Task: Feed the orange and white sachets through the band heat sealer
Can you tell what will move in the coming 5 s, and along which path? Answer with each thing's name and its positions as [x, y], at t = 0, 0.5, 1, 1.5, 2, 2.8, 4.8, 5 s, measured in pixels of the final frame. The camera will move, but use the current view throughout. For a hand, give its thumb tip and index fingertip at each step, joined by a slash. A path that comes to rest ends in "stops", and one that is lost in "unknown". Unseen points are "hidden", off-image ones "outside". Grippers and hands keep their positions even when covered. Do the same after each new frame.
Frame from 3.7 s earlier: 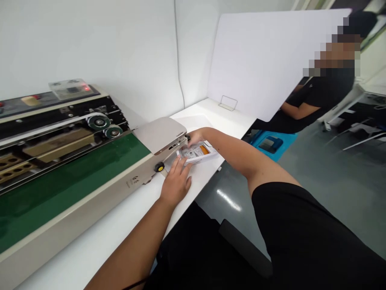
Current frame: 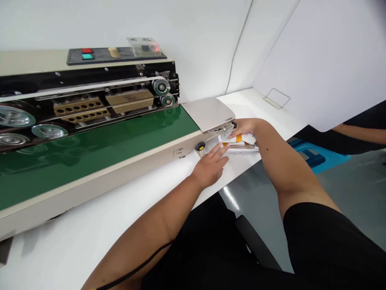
stack of orange and white sachets: [236, 138] [242, 121] [244, 122] [247, 124] [228, 150] [222, 152] [109, 203] [119, 209]
left hand: [220, 168]/[229, 161] [219, 170]/[228, 162] [222, 168]/[230, 160] [236, 166]/[230, 151] [226, 156]/[220, 147] [219, 155]/[216, 147] [118, 204]/[96, 195] unknown
right hand: [229, 140]/[224, 134] [229, 118]/[233, 114] unknown

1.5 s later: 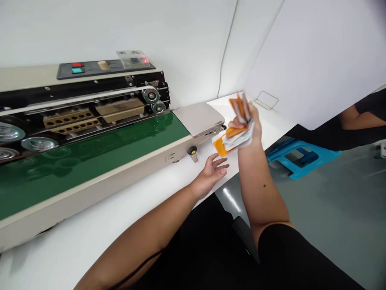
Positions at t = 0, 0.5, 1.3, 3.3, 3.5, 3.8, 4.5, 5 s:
stack of orange and white sachets: [236, 127] [220, 154] [217, 156] [97, 222] [108, 226] [121, 231] [125, 234] [120, 234]
white sachet: hidden hidden hidden hidden hidden hidden [202, 208] [139, 222]
left hand: [226, 169]/[222, 154] [216, 160]/[212, 151] [211, 158]/[208, 151] [110, 213]/[87, 205] unknown
right hand: [229, 110]/[226, 106] [223, 146]/[230, 141] [219, 156]/[227, 142] [199, 178]/[209, 153] [232, 144]/[232, 132] [234, 148]/[234, 149] [206, 187]/[203, 182] [152, 201]/[156, 195]

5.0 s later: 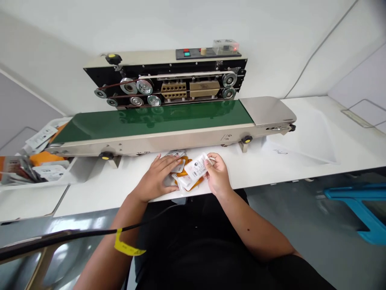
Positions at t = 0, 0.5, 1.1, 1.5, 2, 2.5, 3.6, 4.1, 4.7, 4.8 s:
white sachet: [197, 168] [197, 161] [237, 92] [242, 91] [80, 117] stops
white sachet: hidden [158, 170] [159, 175] [144, 176] [149, 177] [188, 170] [234, 93] [176, 102] stops
left hand: [179, 187]/[181, 161] [163, 172]/[165, 161] [152, 182]/[155, 172] [129, 183]/[135, 182] [139, 184]/[145, 182] [177, 171]/[176, 173] [172, 169]/[171, 155] [165, 167]/[168, 160] stops
right hand: [203, 160]/[205, 159] [205, 160]/[206, 161] [250, 94]/[244, 95] [253, 93]/[247, 93] [198, 160]/[190, 151] [202, 171]/[199, 174] [240, 94]/[241, 92] [180, 187]/[174, 171] stops

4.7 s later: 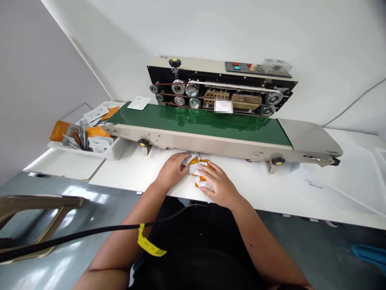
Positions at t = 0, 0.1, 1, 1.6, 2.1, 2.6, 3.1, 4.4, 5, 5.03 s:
white sachet: [192, 160] [192, 159] [198, 160] [280, 109] [129, 103] stops
white sachet: hidden hidden hidden [192, 158] [190, 158] [189, 158] [201, 162] [213, 105] stops
orange sachet: hidden hidden hidden hidden hidden hidden [184, 154] [192, 161] [185, 154] [186, 154]
left hand: [187, 165]/[192, 156] [187, 165]/[192, 158] [186, 167]/[185, 163] [191, 162]/[190, 156] [187, 162]/[191, 155] [181, 157]/[181, 157] [190, 168]/[190, 164] [192, 167]/[194, 159] [180, 158]/[181, 154] [181, 158]/[182, 155]
right hand: [202, 188]/[197, 170] [202, 188]/[197, 170] [212, 160]/[209, 163] [290, 109]/[285, 107] [198, 182]/[194, 167] [197, 181]/[196, 168] [213, 165]/[211, 167] [197, 184]/[195, 165] [207, 174]/[205, 162] [207, 174]/[204, 162]

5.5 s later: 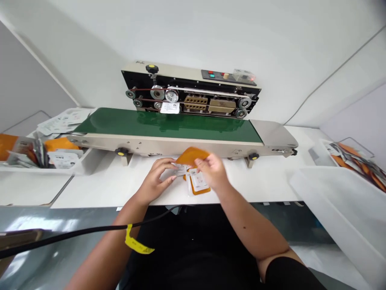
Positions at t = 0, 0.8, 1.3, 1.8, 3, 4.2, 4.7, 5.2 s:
orange sachet: [193, 157] [241, 113] [84, 115] stops
white sachet: hidden [180, 168] [182, 169] [175, 165] [87, 111] stops
white tray full of sachets: [353, 163] [353, 163] [353, 163] [353, 163] [353, 163] [325, 160] [310, 164] [310, 164]
left hand: [176, 175]/[176, 169] [182, 177]/[182, 163] [175, 170]/[178, 166] [168, 168]/[165, 170] [177, 174]/[179, 168] [179, 173]/[180, 167] [184, 175]/[185, 162] [184, 177]/[188, 163]
right hand: [198, 156]/[197, 152] [254, 113]/[255, 112] [187, 191]/[184, 172] [188, 175]/[189, 159] [309, 130]/[310, 124] [288, 171]/[283, 162] [213, 194]/[205, 183] [200, 193]/[197, 176]

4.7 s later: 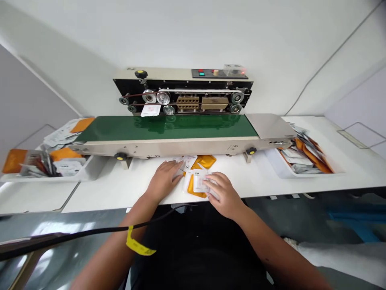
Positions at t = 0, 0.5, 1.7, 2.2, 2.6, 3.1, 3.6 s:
white sachet: [187, 163] [185, 164] [194, 154] [238, 106] [223, 105] stops
white tray full of sachets: [303, 157] [303, 157] [303, 157] [303, 157] [303, 157] [309, 152] [308, 151]
left hand: [183, 175]/[183, 161] [183, 176]/[186, 162] [171, 175]/[175, 166] [173, 169]/[175, 165] [187, 195]/[194, 172] [186, 189]/[192, 168] [186, 188]/[192, 168]
right hand: [211, 191]/[203, 181] [199, 191]/[195, 174] [206, 154]/[204, 153] [246, 110]/[251, 109] [314, 143]/[327, 130] [305, 156]/[313, 141] [302, 146]/[306, 138]

